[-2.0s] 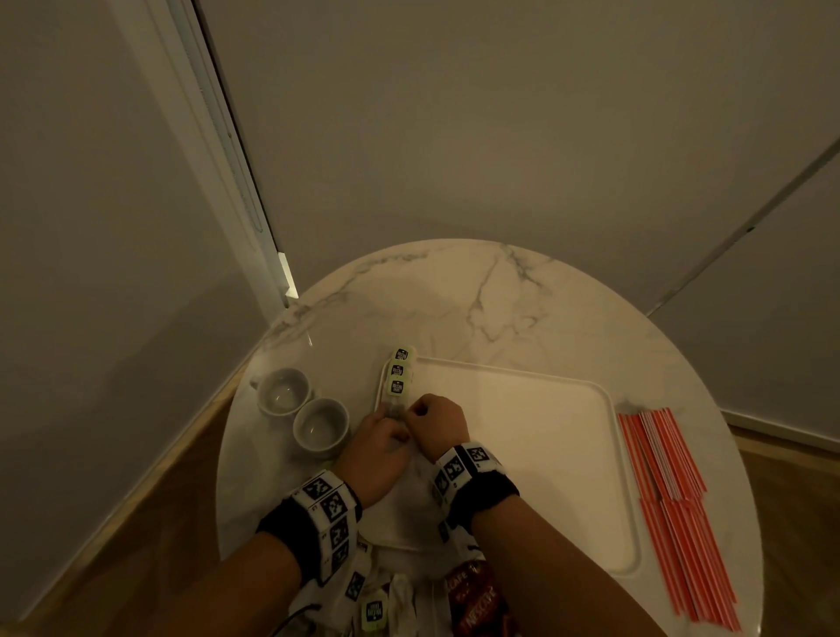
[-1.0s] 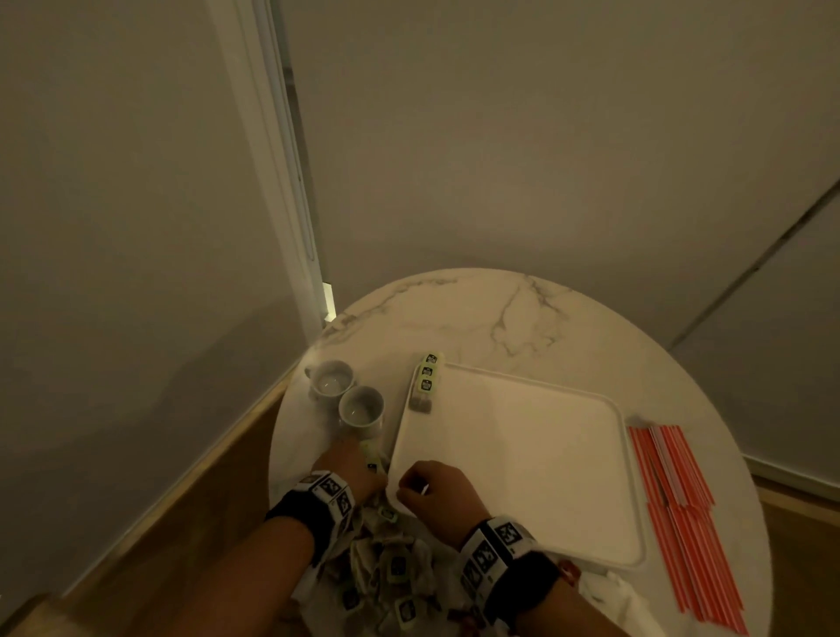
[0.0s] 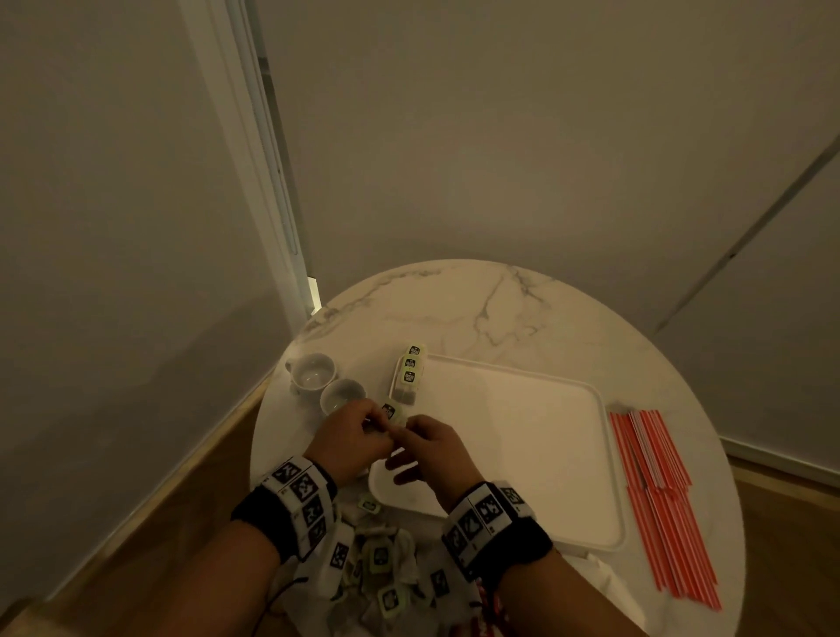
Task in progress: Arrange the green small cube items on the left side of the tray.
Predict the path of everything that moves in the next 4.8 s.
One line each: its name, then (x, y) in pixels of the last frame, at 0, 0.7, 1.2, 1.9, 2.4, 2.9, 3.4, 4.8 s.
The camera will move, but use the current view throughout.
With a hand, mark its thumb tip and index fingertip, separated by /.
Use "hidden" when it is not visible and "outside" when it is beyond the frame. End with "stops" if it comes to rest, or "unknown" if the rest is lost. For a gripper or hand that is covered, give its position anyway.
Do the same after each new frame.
green-tagged tea bag: (391, 414) (408, 405) (407, 396) stops
green-tagged tea bag: hidden (359, 384) (372, 385) (382, 398) (395, 401) (401, 404) (399, 404) (402, 413)
left hand: (392, 435)/(388, 427) (351, 402)/(358, 399) (361, 404)/(370, 399) (370, 414)/(380, 409) (388, 418)/(398, 414) (387, 442)/(404, 430) (392, 442)/(408, 434) (382, 544)/(386, 497)
right hand: (391, 426)/(389, 438) (412, 415)/(415, 401) (412, 406)/(419, 393) (403, 409)/(416, 417) (412, 407)/(408, 417) (406, 418)/(407, 420) (411, 418)/(410, 418) (424, 465)/(425, 469)

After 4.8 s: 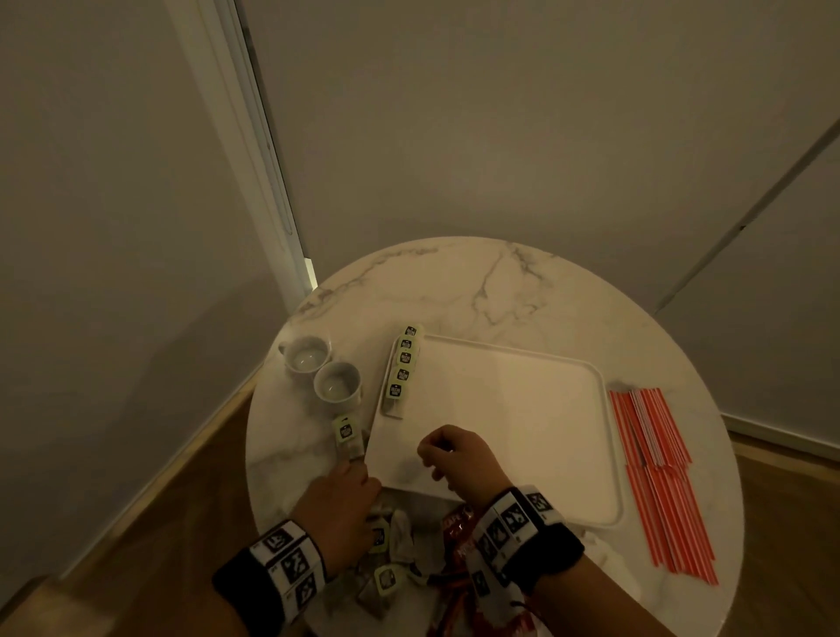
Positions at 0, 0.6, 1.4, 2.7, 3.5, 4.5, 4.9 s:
green-tagged tea bag: hidden (419, 427) (439, 367) (430, 341) stops
green-tagged tea bag: hidden (408, 465) hidden (411, 383) (438, 352) (431, 354) (430, 352)
left hand: (378, 525)/(382, 479) (428, 436)/(426, 429) (437, 359)/(435, 364) (410, 371)/(417, 364) (417, 365)/(422, 371) (415, 419)/(424, 414) (413, 421)/(422, 417)
right hand: (420, 447)/(421, 451) (427, 438)/(423, 440) (446, 384)/(444, 382) (444, 342)/(449, 344) (442, 371)/(447, 363) (428, 367)/(443, 371) (430, 368)/(441, 372)

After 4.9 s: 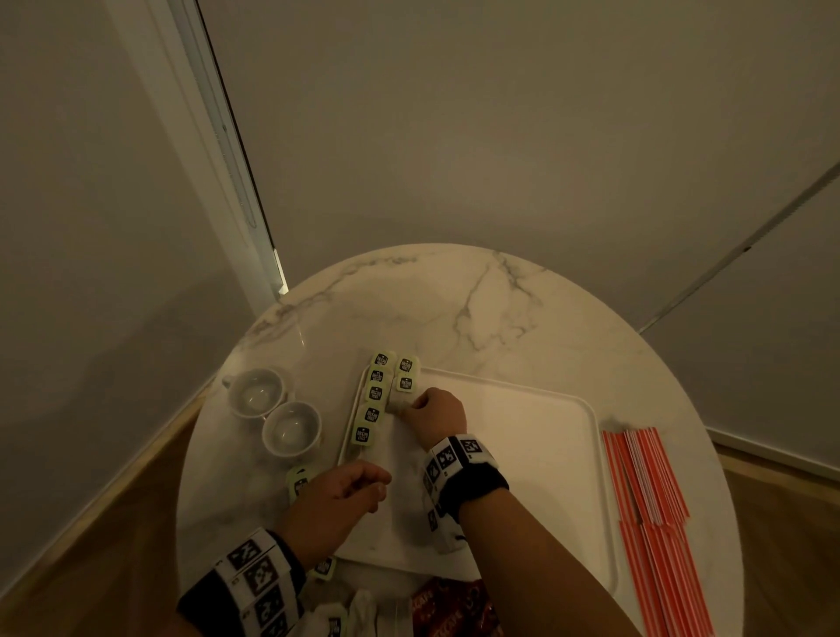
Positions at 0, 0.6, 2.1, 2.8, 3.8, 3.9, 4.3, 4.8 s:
green-tagged tea bag: hidden hidden (383, 529) (396, 501) (432, 457) (428, 460) (396, 479) (373, 532)
green-tagged tea bag: hidden hidden hidden hidden (378, 525) (384, 530) (357, 512) (338, 546)
left hand: (380, 487)/(391, 482) (332, 484)/(331, 474) (366, 527)/(380, 493) (391, 487)/(389, 471) (395, 472)/(395, 455) (412, 484)/(403, 466) (361, 454)/(354, 471) (362, 494)/(344, 519)
right hand: (403, 405)/(417, 410) (401, 407)/(416, 420) (362, 538)/(361, 501) (414, 496)/(372, 495) (434, 458)/(438, 437) (431, 453)/(431, 449) (483, 441)/(467, 446) (541, 432)/(530, 435)

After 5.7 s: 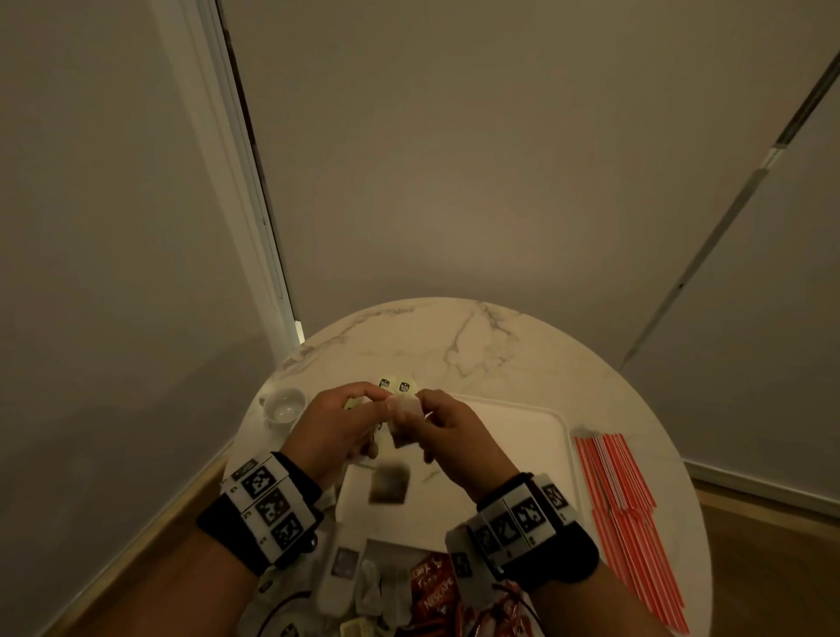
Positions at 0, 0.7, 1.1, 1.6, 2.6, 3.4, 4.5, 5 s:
green-tagged tea bag: (404, 418) (397, 413) (373, 384) (399, 413) (386, 395) (391, 391) (393, 434) (402, 420)
left hand: (394, 403)/(395, 410) (362, 385)/(369, 396) (362, 369)/(370, 371) (387, 387)/(395, 400) (375, 383)/(387, 382) (377, 378)/(388, 385) (394, 444)/(386, 439) (391, 464)/(390, 456)
right hand: (396, 406)/(395, 420) (396, 403)/(400, 416) (405, 423)/(400, 434) (403, 441)/(391, 453) (392, 393)/(396, 388) (412, 385)/(409, 376) (401, 428)/(398, 425) (409, 417)/(404, 410)

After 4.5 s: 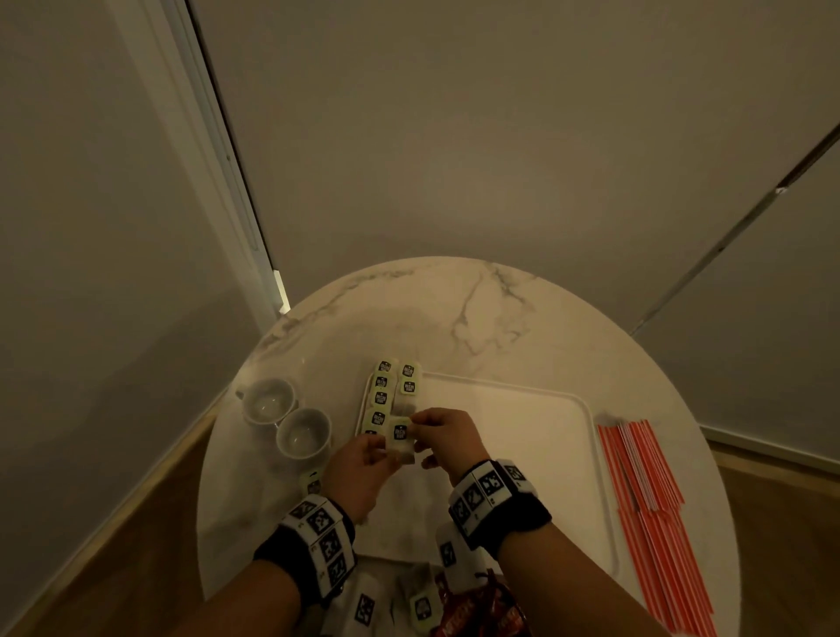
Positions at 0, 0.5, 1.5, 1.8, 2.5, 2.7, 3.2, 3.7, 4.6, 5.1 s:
green-tagged tea bag: (400, 436) (406, 409) (407, 404) (407, 404) (407, 404) (407, 404) (407, 404) (407, 404) (407, 404) hidden
green-tagged tea bag: hidden hidden (363, 464) (385, 463) (405, 440) (403, 437) (412, 437) (401, 427) hidden hidden
green-tagged tea bag: hidden hidden (349, 472) (361, 471) (361, 492) (361, 497) (361, 510) (360, 507) (405, 443) (416, 439)
left hand: (403, 452)/(393, 445) (400, 475)/(397, 464) (369, 402)/(403, 413) (389, 437)/(411, 409) (398, 450)/(401, 435) (394, 449)/(395, 439) (376, 483)/(383, 490) (362, 495)/(382, 487) (389, 430)/(388, 426) (409, 451)/(405, 407)
right hand: (409, 429)/(407, 427) (415, 408)/(410, 401) (381, 444)/(383, 434) (388, 453)/(395, 440) (420, 436)/(413, 429) (409, 463)/(413, 455) (419, 458)/(431, 441) (417, 442)/(424, 428) (405, 457)/(411, 449) (419, 457)/(418, 448)

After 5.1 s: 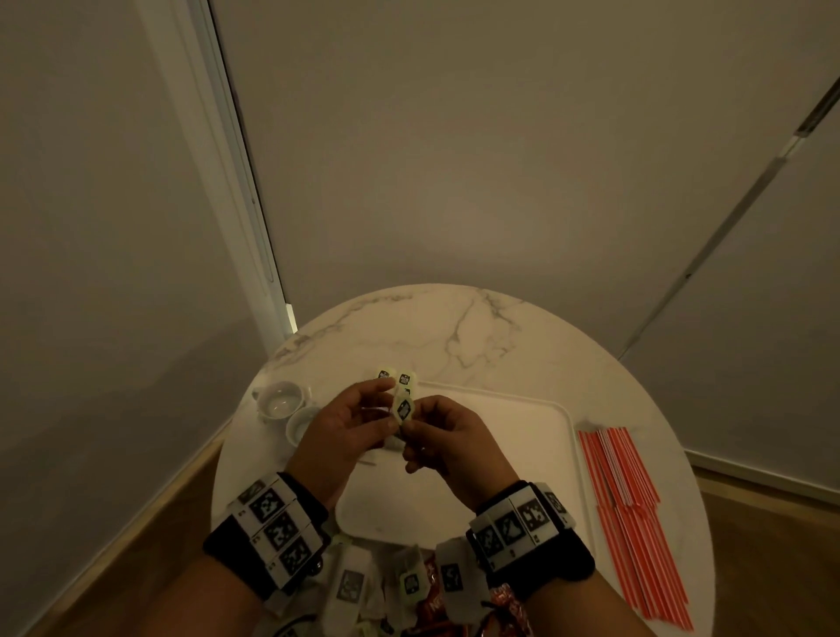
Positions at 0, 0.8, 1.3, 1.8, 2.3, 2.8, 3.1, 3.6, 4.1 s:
green-tagged tea bag: (403, 411) (387, 421) (388, 402) (387, 407) (384, 398) (387, 400) (389, 386) (390, 387) (377, 395)
left hand: (397, 418)/(394, 384) (376, 413)/(372, 419) (378, 392)/(387, 390) (382, 401)/(380, 407) (376, 399)/(380, 398) (370, 389)/(378, 378) (373, 377)/(382, 370) (372, 378)/(378, 371) (358, 380)/(366, 376)
right hand: (405, 428)/(405, 421) (403, 444)/(402, 414) (398, 427)/(404, 407) (401, 407)/(401, 424) (387, 416)/(400, 403) (386, 420)/(397, 403) (395, 407)/(407, 398) (402, 406)/(411, 407) (399, 413)/(400, 395)

